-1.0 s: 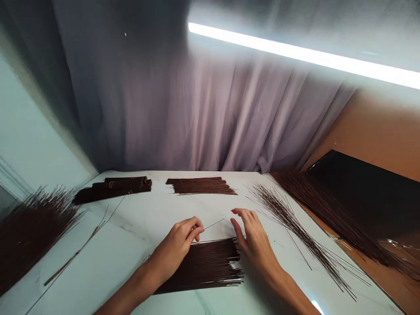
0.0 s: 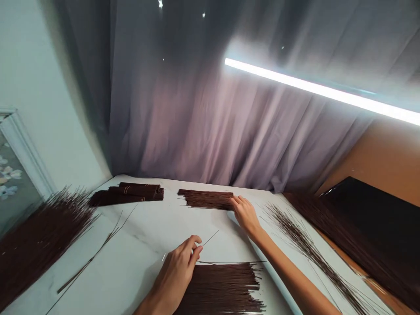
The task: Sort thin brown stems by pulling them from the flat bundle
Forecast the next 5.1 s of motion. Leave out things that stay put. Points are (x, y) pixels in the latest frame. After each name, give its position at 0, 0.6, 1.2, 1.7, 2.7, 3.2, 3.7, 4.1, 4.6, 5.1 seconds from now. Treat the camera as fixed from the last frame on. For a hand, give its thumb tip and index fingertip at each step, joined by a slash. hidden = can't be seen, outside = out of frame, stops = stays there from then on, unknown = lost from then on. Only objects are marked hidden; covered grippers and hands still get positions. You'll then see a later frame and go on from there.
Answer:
thin brown stem: (199, 249) (203, 248) (198, 244) (200, 243) (232, 298) (224, 277) (218, 261) (218, 261) (218, 263) (220, 283)
thin brown stem: hidden (206, 239) (199, 238) (199, 237) (224, 270) (215, 258) (207, 245) (216, 260) (201, 253) (201, 260)
left hand: (200, 244)/(204, 249) (207, 241)/(213, 250) (205, 235)/(203, 251) (205, 237)/(207, 250) (234, 302)/outside (230, 283)/(223, 304) (220, 253)/(216, 275) (228, 273)/(222, 299) (221, 259)/(217, 276) (225, 278)/(216, 287)
right hand: (232, 201)/(231, 202) (239, 264)/(233, 259) (234, 266)/(226, 262) (231, 265)/(224, 265) (238, 266)/(237, 278) (235, 276)/(239, 290) (237, 281)/(235, 291) (248, 271)/(242, 282) (240, 277)/(237, 290) (256, 257)/(254, 267)

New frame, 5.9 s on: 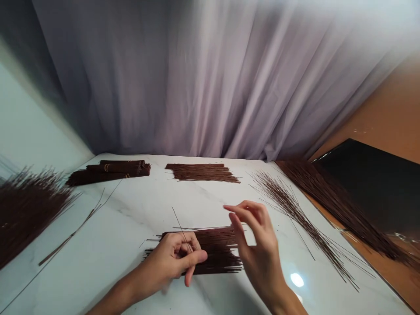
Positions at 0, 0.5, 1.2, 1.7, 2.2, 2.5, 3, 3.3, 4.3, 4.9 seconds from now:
thin brown stem: (200, 245) (201, 242) hidden hidden (194, 225) (188, 226) hidden hidden hidden hidden
thin brown stem: (184, 234) (181, 227) hidden hidden (214, 220) (206, 212) hidden hidden hidden hidden
left hand: (208, 251)/(197, 260) (204, 238)/(194, 248) (208, 246)/(201, 259) (206, 240)/(196, 254) (202, 230)/(191, 243) (197, 229)/(191, 241) (189, 231)/(194, 234) (193, 233)/(196, 239) (192, 234)/(194, 242) (179, 216)/(179, 224)
right hand: (235, 220)/(224, 208) (242, 207)/(241, 205) (213, 236)/(203, 224) (234, 226)/(219, 224) (198, 261)/(209, 272) (182, 270)/(180, 275) (290, 206)/(289, 215) (298, 207)/(295, 211) (243, 216)/(242, 221) (242, 216)/(243, 225)

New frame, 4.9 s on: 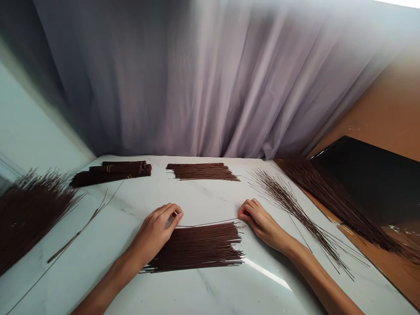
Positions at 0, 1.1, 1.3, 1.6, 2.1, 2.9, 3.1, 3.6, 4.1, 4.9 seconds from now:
thin brown stem: (207, 224) (205, 225) (186, 211) (185, 211) (183, 210) (189, 215) (188, 216) (187, 217) (192, 220) (200, 225)
thin brown stem: hidden hidden hidden hidden hidden (189, 206) (185, 210) (182, 212) (206, 239) (190, 214)
left hand: (181, 213)/(182, 221) (196, 230)/(204, 227) (183, 215)/(188, 227) (184, 213)/(188, 226) (184, 210)/(187, 215) (191, 212)/(194, 221) (189, 210)/(192, 222) (190, 212)/(193, 224) (217, 263)/(211, 284) (203, 222)/(200, 241)
right hand: (242, 213)/(244, 221) (221, 216)/(216, 222) (217, 180)/(214, 175) (208, 173)/(208, 168) (213, 171)/(213, 168) (217, 228)/(214, 231) (213, 230)/(210, 232) (213, 232)/(210, 238) (220, 228)/(220, 237) (221, 242)/(224, 255)

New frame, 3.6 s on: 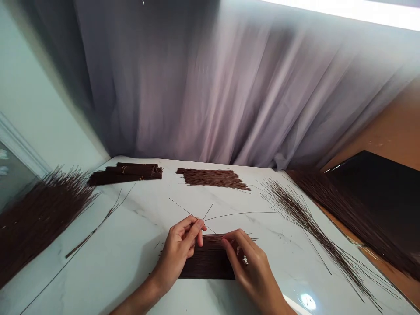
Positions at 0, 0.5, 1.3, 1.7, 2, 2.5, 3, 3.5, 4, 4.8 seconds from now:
thin brown stem: (200, 224) (205, 227) (214, 233) (222, 249) (229, 262) (218, 243) (210, 233) (213, 242) hidden hidden
thin brown stem: (196, 218) (221, 249) (204, 221) (207, 233) (216, 243) (204, 228) (198, 226) (201, 233) (202, 232) hidden
left hand: (204, 219)/(207, 232) (233, 275)/(226, 297) (217, 231)/(213, 250) (225, 248)/(220, 270) (229, 265)/(223, 287) (215, 235)/(215, 254) (213, 234)/(210, 242) (217, 242)/(212, 254) (218, 247)/(212, 258) (220, 249)/(213, 260)
right hand: (227, 241)/(223, 248) (236, 239)/(235, 248) (238, 253)/(239, 267) (231, 255)/(235, 263) (232, 240)/(233, 250) (229, 252)/(233, 266) (244, 245)/(240, 251) (252, 227)/(249, 232) (258, 232)/(246, 220) (259, 235)/(241, 229)

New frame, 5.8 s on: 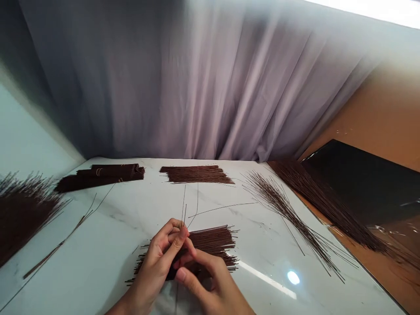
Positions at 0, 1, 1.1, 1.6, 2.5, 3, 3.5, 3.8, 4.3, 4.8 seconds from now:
curved thin brown stem: (222, 207) (222, 207) (220, 212) (233, 200) (202, 213) (190, 216) (190, 218) (187, 212) (200, 233) (189, 218)
thin brown stem: hidden hidden hidden hidden (198, 230) (200, 232) (199, 229) (197, 228) (216, 268) (202, 237)
left hand: (189, 228)/(187, 236) (203, 187)/(202, 180) (204, 184)/(204, 178) (199, 237)/(195, 240) (191, 227)/(192, 241) (202, 226)/(203, 238) (206, 223)/(201, 236) (202, 222)/(199, 235) (217, 266)/(207, 281) (204, 233)/(199, 250)
right hand: (182, 271)/(179, 263) (241, 208)/(237, 203) (238, 208)/(237, 208) (247, 211)/(247, 215) (228, 233)/(226, 239) (223, 242)/(212, 224) (219, 244)/(211, 219) (219, 242)/(210, 232) (223, 242)/(226, 254) (221, 254)/(220, 268)

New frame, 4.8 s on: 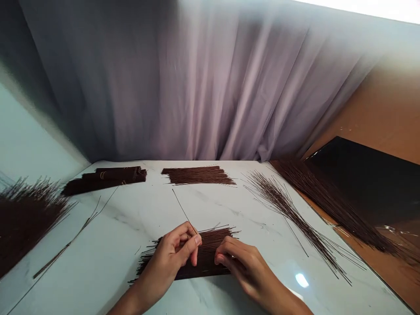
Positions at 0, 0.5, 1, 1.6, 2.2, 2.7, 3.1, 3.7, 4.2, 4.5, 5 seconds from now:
curved thin brown stem: (188, 220) (195, 227) (193, 230) (190, 228) (182, 233) (184, 236) (187, 237) (190, 234) hidden hidden hidden
thin brown stem: (203, 239) (207, 249) (212, 260) hidden hidden hidden hidden hidden hidden hidden hidden
left hand: (204, 235)/(199, 252) (207, 246)/(203, 262) (207, 254)/(204, 268) (204, 245)/(201, 261) (204, 251)/(199, 263) (207, 259)/(199, 269) (211, 266)/(203, 276) (213, 274)/(212, 274) (207, 257)/(198, 267) (202, 255)/(194, 267) (201, 253)/(193, 265)
right hand: (221, 256)/(221, 270) (228, 249)/(224, 263) (219, 253)/(218, 266) (220, 261)/(219, 275) (229, 249)/(230, 259) (236, 249)/(235, 255) (233, 248)/(212, 228) (207, 252)/(189, 238) (219, 241)/(208, 238) (240, 233)/(233, 226) (238, 231)/(238, 242)

